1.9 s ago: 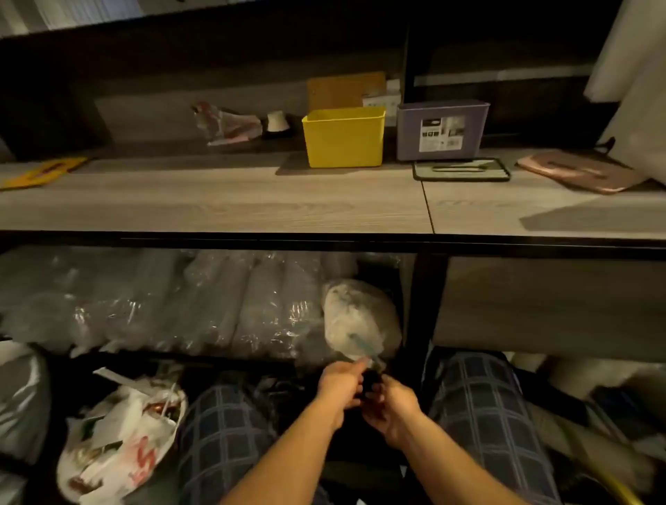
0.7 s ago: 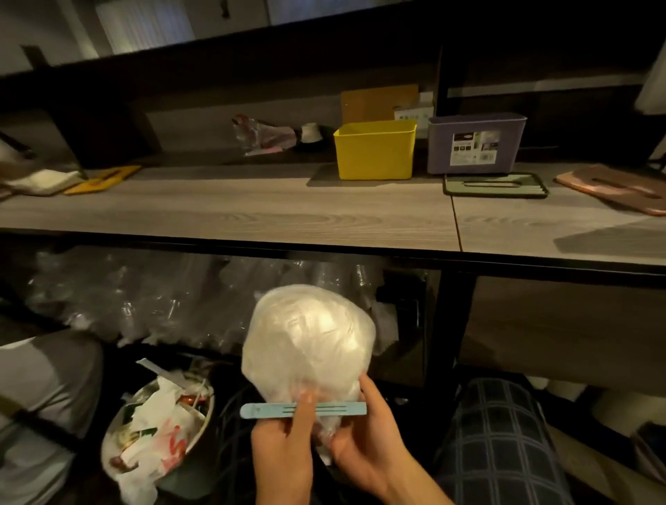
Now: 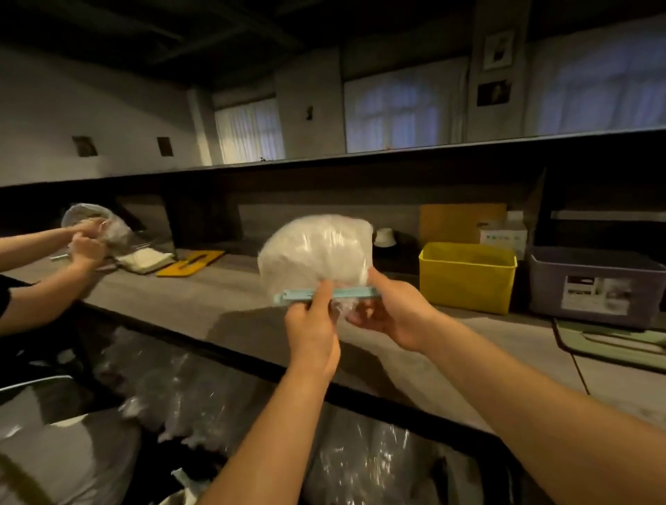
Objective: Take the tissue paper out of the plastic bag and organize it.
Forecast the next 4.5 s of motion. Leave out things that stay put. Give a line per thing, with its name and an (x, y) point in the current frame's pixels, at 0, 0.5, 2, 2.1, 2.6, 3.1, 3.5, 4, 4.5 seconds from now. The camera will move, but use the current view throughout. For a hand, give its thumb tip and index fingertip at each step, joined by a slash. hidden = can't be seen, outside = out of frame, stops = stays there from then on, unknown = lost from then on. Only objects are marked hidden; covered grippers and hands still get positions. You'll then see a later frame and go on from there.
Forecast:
white plastic bag of tissues: (316, 258) (343, 255) (341, 262) (341, 260) (344, 256) (341, 259) (340, 258) (337, 256) (346, 260)
light blue bag clip: (328, 295) (344, 278) (409, 294) (429, 288) (407, 287) stops
stack of white tissues: hidden hidden hidden hidden hidden hidden hidden (365, 251) (469, 284)
left hand: (329, 281)/(322, 271) (318, 264)/(334, 271) (324, 276)/(326, 270) (331, 284)/(332, 275) (349, 298)/(350, 302) (377, 309)/(377, 310) (368, 298)/(364, 300) (374, 297)/(372, 282) (445, 295)/(457, 295)
right hand: (365, 267)/(351, 286) (371, 272)/(366, 274) (431, 280)/(421, 275) (447, 289)/(439, 279) (361, 291)/(348, 277) (375, 279)/(372, 252) (358, 257)/(365, 250) (363, 251)/(358, 246) (460, 273)/(454, 263)

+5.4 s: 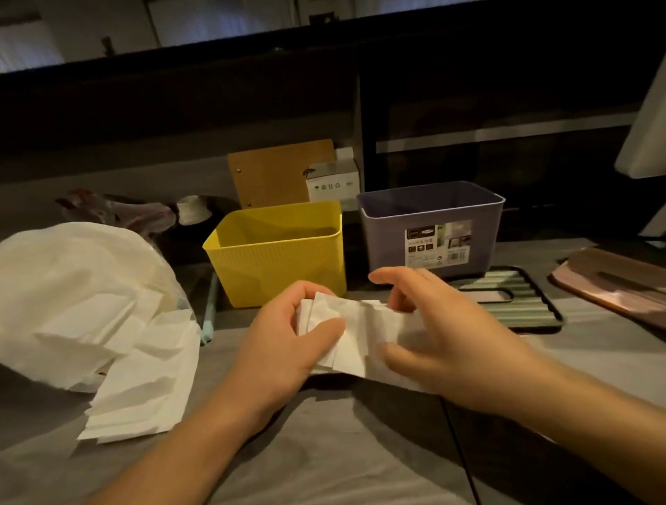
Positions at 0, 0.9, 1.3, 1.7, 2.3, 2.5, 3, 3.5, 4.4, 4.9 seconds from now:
stack of white tissues: (359, 338) (367, 338) (363, 338) (355, 325) (367, 336) (363, 340) (363, 325) (366, 326) (366, 337) (357, 359)
left hand: (342, 318)/(339, 302) (324, 319)/(350, 298) (337, 328)/(350, 288) (324, 314)/(340, 283) (343, 300)/(358, 281) (324, 288)/(345, 275) (336, 327)/(329, 252) (336, 331)/(339, 246) (352, 333)/(348, 288) (152, 427)/(167, 352)
right hand: (363, 343)/(357, 265) (391, 316)/(386, 311) (376, 316)/(372, 309) (392, 301)/(392, 302) (372, 332)/(354, 261) (370, 336)/(352, 256) (397, 320)/(383, 237) (388, 317)/(373, 237) (371, 326)/(369, 312) (365, 343)/(355, 327)

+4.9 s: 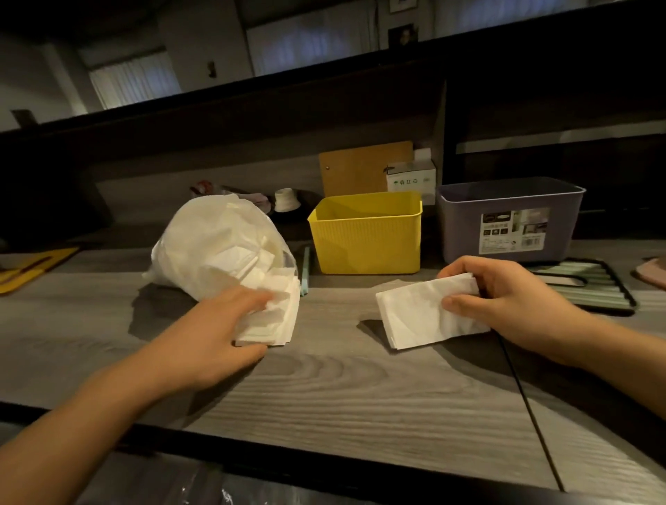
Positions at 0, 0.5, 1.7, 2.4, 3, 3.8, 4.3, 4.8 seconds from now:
stack of white tissues: (430, 311) (429, 309) (447, 287) (443, 282) (449, 288) (449, 292) stops
small stack of folded white tissues: (271, 310) (317, 313) (389, 335) stops
left hand: (271, 339)/(280, 292) (306, 320)/(312, 311) (425, 273)/(434, 255) (423, 278)/(427, 264) (432, 293)/(436, 281) (434, 289)/(435, 274) (433, 298)/(434, 273) (431, 300)/(434, 279)
right hand: (437, 299)/(430, 285) (438, 294)/(429, 283) (457, 272)/(439, 271) (458, 288)/(455, 260) (455, 296)/(461, 274) (463, 293)/(460, 278) (486, 246)/(468, 270) (470, 260)/(461, 271)

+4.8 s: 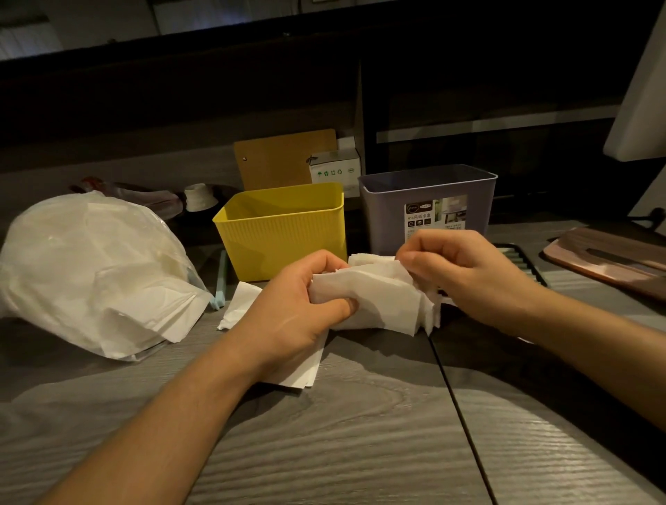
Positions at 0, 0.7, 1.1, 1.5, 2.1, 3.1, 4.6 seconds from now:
left hand: (358, 303)/(359, 281) (366, 309)/(371, 279) (359, 306)/(360, 280) (370, 307)/(356, 271) (376, 324)/(363, 230) (372, 301)/(360, 280) (374, 308)/(348, 232)
right hand: (394, 256)/(387, 269) (384, 281)/(383, 259) (397, 268)/(381, 269) (400, 260)/(374, 264) (402, 257)/(380, 254) (376, 289)/(359, 269) (392, 292)/(360, 241)

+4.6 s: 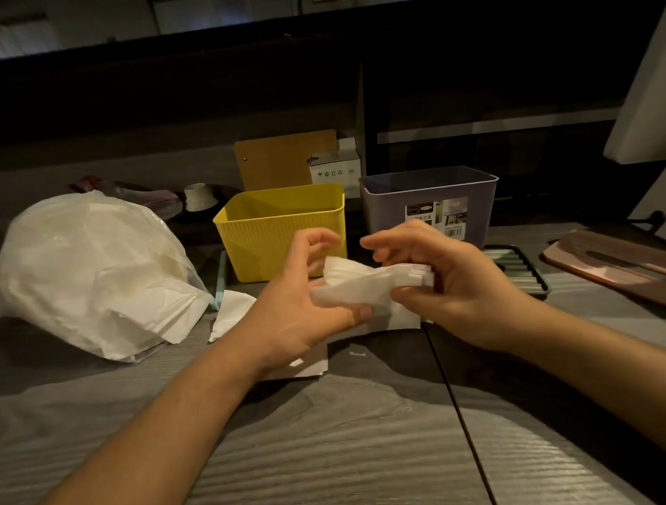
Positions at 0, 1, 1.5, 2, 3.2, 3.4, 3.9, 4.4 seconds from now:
stack of white tissues: (375, 295) (372, 292) (372, 290) (377, 277) (375, 342) (383, 342) (389, 344) (394, 367)
small stack of folded white tissues: (304, 363) (304, 363) (304, 363) (304, 363) (352, 326) (351, 327) (351, 328) (354, 356)
left hand: (374, 310)/(349, 234) (356, 314)/(352, 213) (355, 316)/(351, 216) (302, 254)/(313, 249) (368, 323)/(370, 246) (378, 305)/(360, 218) (374, 290)/(337, 199) (398, 323)/(358, 203)
right hand: (393, 294)/(361, 243) (385, 259)/(363, 233) (398, 294)/(378, 210) (398, 269)/(389, 211) (382, 298)/(362, 281) (380, 298)/(356, 272) (383, 302)/(358, 260) (389, 319)/(355, 285)

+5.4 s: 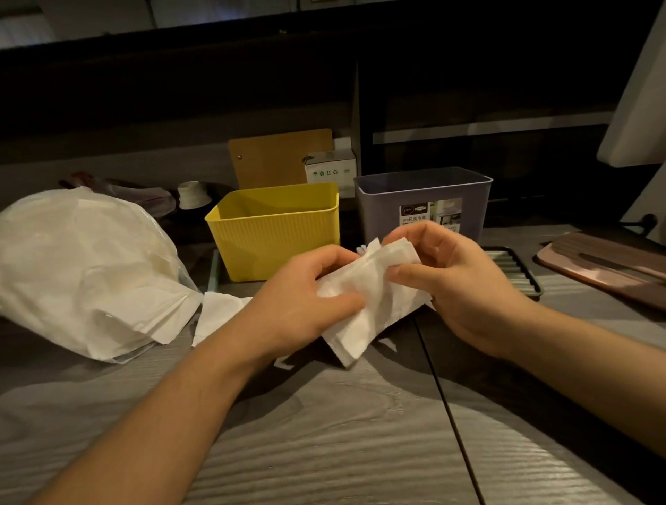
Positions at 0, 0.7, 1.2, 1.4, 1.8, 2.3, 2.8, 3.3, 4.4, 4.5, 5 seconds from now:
stack of white tissues: (373, 297) (362, 289) (365, 291) (363, 290) (360, 299) (344, 332) (352, 322) (366, 291) (367, 282) (365, 287) (385, 283)
single folded white tissue: (219, 315) (219, 315) (219, 315) (219, 315) (250, 321) (321, 280) (336, 277) hidden hidden hidden hidden
left hand: (370, 297)/(377, 265) (337, 304)/(338, 213) (323, 275)/(322, 219) (338, 270)/(340, 218) (261, 309)/(273, 286) (330, 275)/(329, 271) (363, 277)/(375, 278) (363, 301)/(352, 221) (367, 298)/(348, 222) (349, 292)/(344, 223) (376, 291)/(377, 268)
right hand: (384, 274)/(379, 240) (384, 295)/(368, 209) (399, 282)/(367, 228) (384, 286)/(364, 220) (378, 290)/(358, 247) (371, 311)/(356, 291) (365, 301)/(352, 281) (376, 291)/(371, 210) (374, 288)/(367, 227) (385, 289)/(372, 223) (387, 257)/(393, 189)

